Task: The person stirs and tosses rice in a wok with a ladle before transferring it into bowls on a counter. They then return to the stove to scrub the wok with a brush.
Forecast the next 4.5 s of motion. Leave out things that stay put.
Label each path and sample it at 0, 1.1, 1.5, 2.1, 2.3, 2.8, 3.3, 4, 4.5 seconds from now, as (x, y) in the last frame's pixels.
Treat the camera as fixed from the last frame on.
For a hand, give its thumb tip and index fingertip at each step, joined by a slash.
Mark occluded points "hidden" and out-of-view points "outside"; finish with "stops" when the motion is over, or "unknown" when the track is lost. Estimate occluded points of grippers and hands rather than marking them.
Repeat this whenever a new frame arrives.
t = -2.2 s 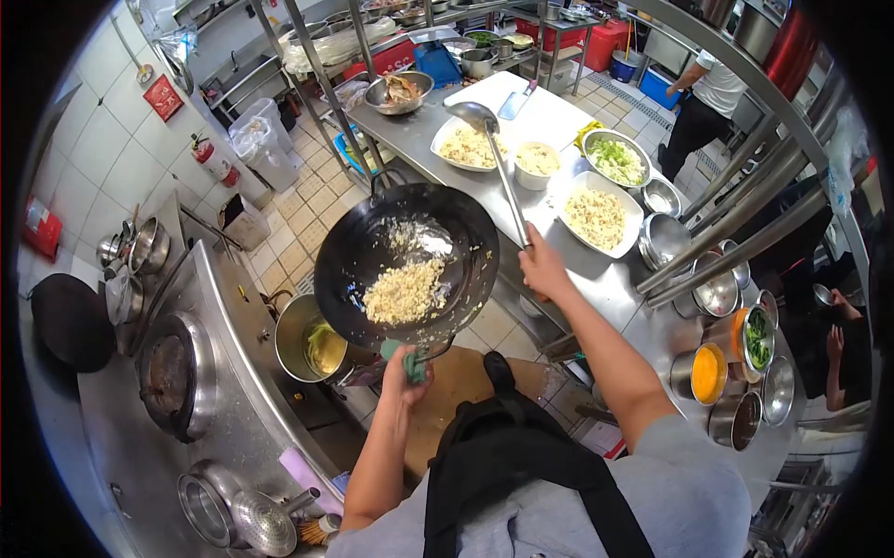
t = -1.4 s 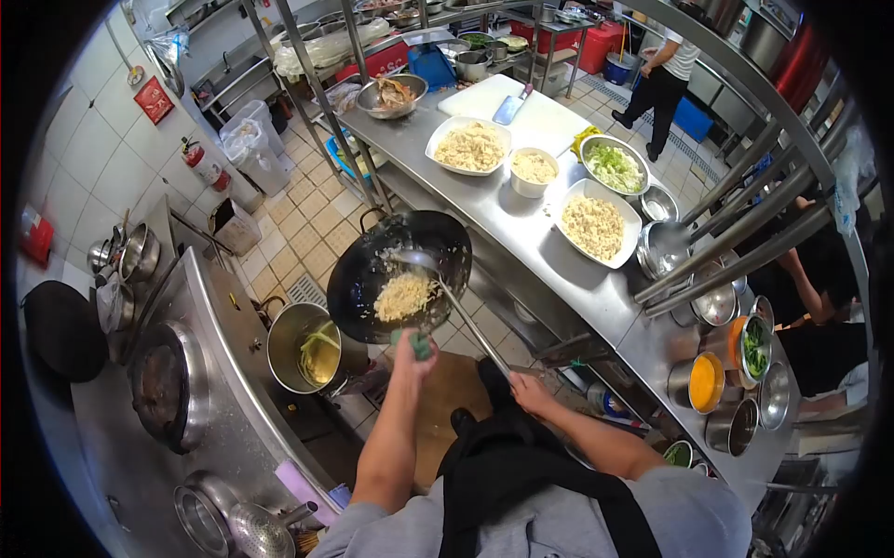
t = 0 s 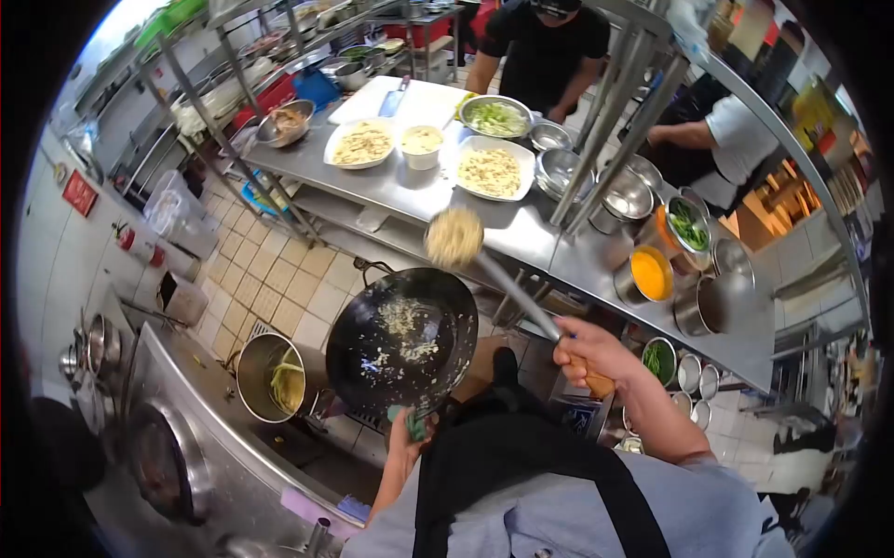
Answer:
large black wok: (402, 343) (390, 344) (356, 301) (374, 322) (335, 301) (269, 160) (269, 98) (291, 80) (291, 78)
long metal ladle with wooden grip: (508, 287) (496, 324) (461, 296) (398, 266) (392, 161) (365, 142) (316, 141) (310, 113) (331, 140)
green cloth: (409, 421) (413, 424) (404, 378) (387, 394) (356, 389) (298, 243) (264, 172) (284, 154) (263, 149)
left hand: (412, 405)/(421, 407) (409, 396)/(415, 399) (405, 367)/(408, 366) (387, 378)/(396, 382) (357, 374)/(365, 374) (303, 231)/(306, 234) (273, 163)/(274, 164) (287, 148)/(288, 146) (269, 143)/(273, 146)
right hand: (560, 347)/(547, 326) (550, 379)/(555, 371) (510, 365)/(506, 335) (460, 310)/(445, 310) (437, 250)/(436, 221) (403, 210)/(400, 196) (365, 178)/(363, 165) (337, 171)/(340, 153) (374, 178)/(377, 165)

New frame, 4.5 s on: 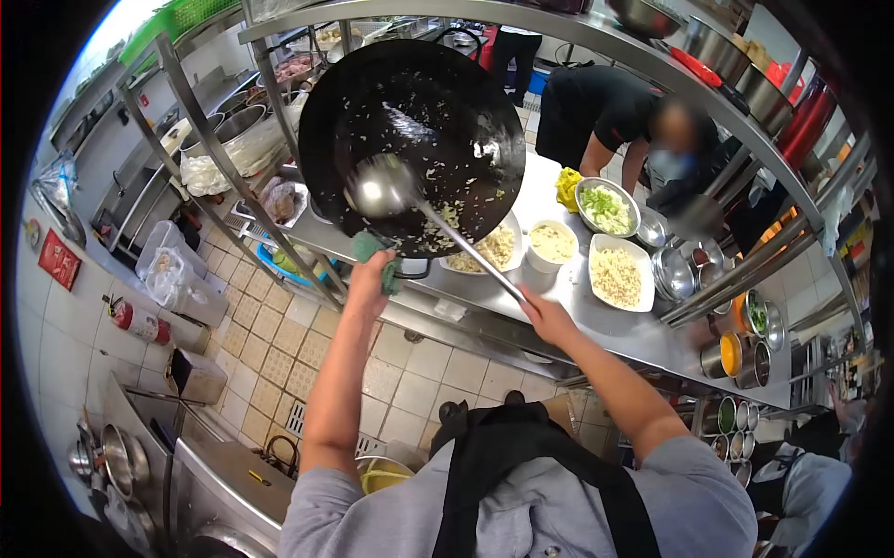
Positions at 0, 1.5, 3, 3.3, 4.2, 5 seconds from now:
large black wok: (412, 149) (402, 143) outside outside outside outside
long metal ladle with wooden grip: (458, 241) (522, 274) outside outside stops
green cloth: (374, 258) (410, 256) outside outside outside outside
left hand: (388, 252)/(389, 254) (418, 246)/(416, 244) outside outside outside outside
right hand: (532, 302)/(528, 283) (569, 338)/(570, 316) outside outside unknown

